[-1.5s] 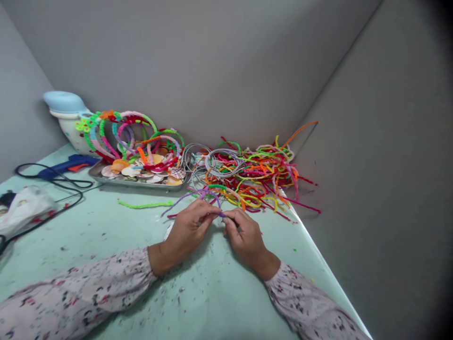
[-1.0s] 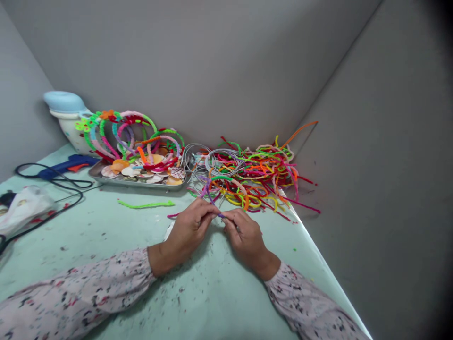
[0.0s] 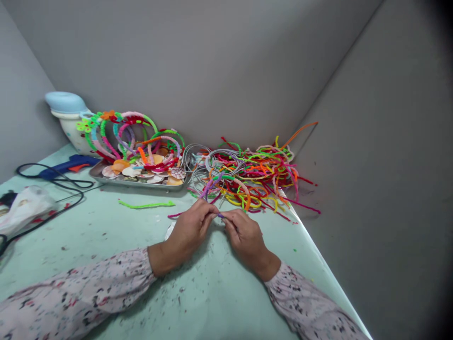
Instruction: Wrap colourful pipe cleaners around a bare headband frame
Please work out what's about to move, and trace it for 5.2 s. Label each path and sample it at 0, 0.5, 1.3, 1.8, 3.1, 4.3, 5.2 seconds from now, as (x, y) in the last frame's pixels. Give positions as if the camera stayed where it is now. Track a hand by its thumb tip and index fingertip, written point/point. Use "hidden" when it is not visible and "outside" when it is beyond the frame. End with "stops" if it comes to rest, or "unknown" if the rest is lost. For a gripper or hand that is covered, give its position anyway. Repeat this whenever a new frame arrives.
partly wrapped multicolour headband: (224, 194) (224, 195) (225, 195) (230, 192) (235, 192) (221, 202) (223, 200)
purple pipe cleaner: (206, 194) (205, 193) (205, 194) (209, 194) (212, 195) (200, 223) (201, 225)
left hand: (214, 214)/(218, 216) (213, 215)/(219, 217) (215, 215)/(219, 218) (215, 217)/(218, 213) (209, 206)/(214, 199) (215, 217)/(222, 214) (215, 216)/(221, 218)
right hand: (226, 221)/(218, 215) (226, 221)/(218, 215) (227, 222)/(218, 215) (231, 218)/(224, 212) (240, 213)/(235, 206) (231, 220)/(225, 216) (228, 222)/(221, 218)

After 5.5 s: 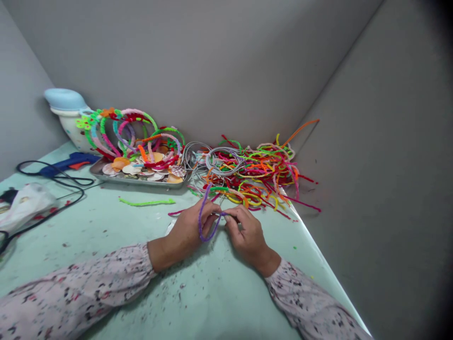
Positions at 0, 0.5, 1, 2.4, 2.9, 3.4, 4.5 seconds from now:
purple pipe cleaner: (200, 225) (194, 234) (193, 234) (195, 220) (201, 198) (200, 197) (199, 194)
left hand: (215, 216)/(221, 215) (216, 216)/(220, 216) (217, 216)/(221, 217) (219, 216)/(220, 218) (218, 217)/(217, 218) (218, 217)/(216, 220) (216, 213)/(214, 220)

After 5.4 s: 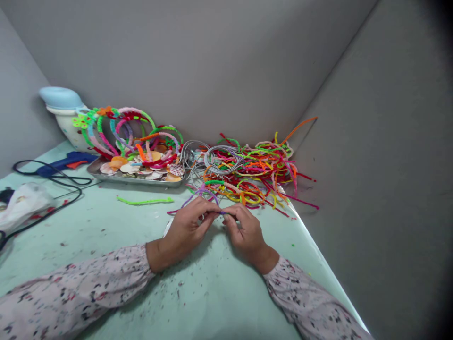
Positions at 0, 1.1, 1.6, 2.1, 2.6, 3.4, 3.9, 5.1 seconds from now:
partly wrapped multicolour headband: (219, 196) (222, 196) (222, 196) (222, 196) (222, 198) (222, 197) (221, 199) (231, 192)
purple pipe cleaner: (201, 192) (204, 193) (204, 191) (204, 192) (204, 193) (204, 195) (203, 197) (216, 197)
left hand: (215, 214)/(221, 212) (215, 212)/(219, 212) (215, 212)/(218, 213) (215, 212)/(219, 214) (214, 213)/(217, 218) (215, 212)/(218, 216) (216, 212)/(216, 221) (218, 231)/(226, 221)
right hand: (228, 217)/(221, 214) (227, 217)/(220, 213) (227, 217)/(220, 213) (227, 217)/(220, 213) (226, 219)/(220, 214) (225, 218)/(218, 214) (225, 218)/(218, 214) (244, 204)/(240, 198)

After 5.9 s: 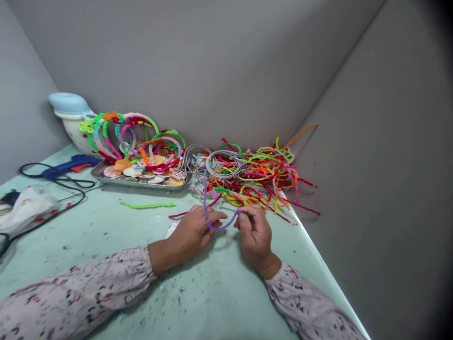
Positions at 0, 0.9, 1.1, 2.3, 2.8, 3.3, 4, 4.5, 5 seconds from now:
partly wrapped multicolour headband: (228, 200) (221, 206) (221, 207) (224, 206) stops
purple pipe cleaner: (209, 224) (205, 224) (205, 228) (204, 204) (203, 197) (202, 198) (198, 199) stops
left hand: (216, 226)/(226, 220) (219, 221)/(219, 215) (219, 221)/(219, 216) (220, 220)/(221, 220) (221, 219)/(218, 222) (219, 219)/(217, 222) stops
right hand: (243, 216)/(239, 211) (231, 221)/(226, 219) (230, 222)/(225, 218) (230, 223)/(224, 219) (229, 223)/(223, 220) (228, 223)/(223, 221) (226, 225)/(220, 221) stops

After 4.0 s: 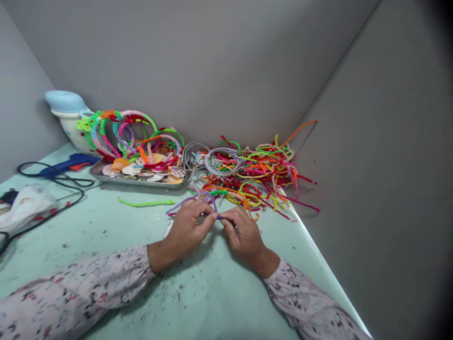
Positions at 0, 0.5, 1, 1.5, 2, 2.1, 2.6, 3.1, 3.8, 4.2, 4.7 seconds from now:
purple pipe cleaner: (197, 196) (196, 197) (196, 197) (198, 196) (199, 197) (200, 197) (197, 199) (201, 196) (207, 196) stops
left hand: (216, 214)/(215, 220) (216, 213)/(213, 221) (215, 214)/(214, 221) (215, 214)/(217, 216) (216, 217)/(224, 217) (216, 216)/(224, 215) (215, 216)/(224, 213) (215, 215)/(221, 215) stops

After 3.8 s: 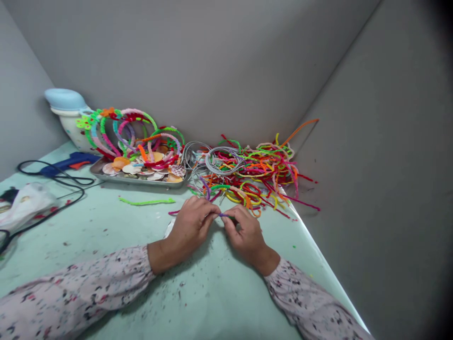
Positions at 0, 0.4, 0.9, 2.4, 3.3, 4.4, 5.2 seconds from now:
purple pipe cleaner: (208, 195) (209, 195) (209, 196) (205, 205) (198, 206) (207, 218) (203, 208)
left hand: (216, 213)/(220, 216) (217, 214)/(220, 216) (217, 214)/(221, 215) (218, 211)/(219, 206) (217, 209)/(218, 213) (222, 221)/(224, 223) (218, 215)/(218, 219)
right hand: (226, 219)/(223, 219) (226, 219)/(223, 219) (226, 219)/(222, 218) (233, 212)/(229, 208) (248, 199)/(246, 192) (275, 101)/(268, 101) (225, 220)/(218, 214)

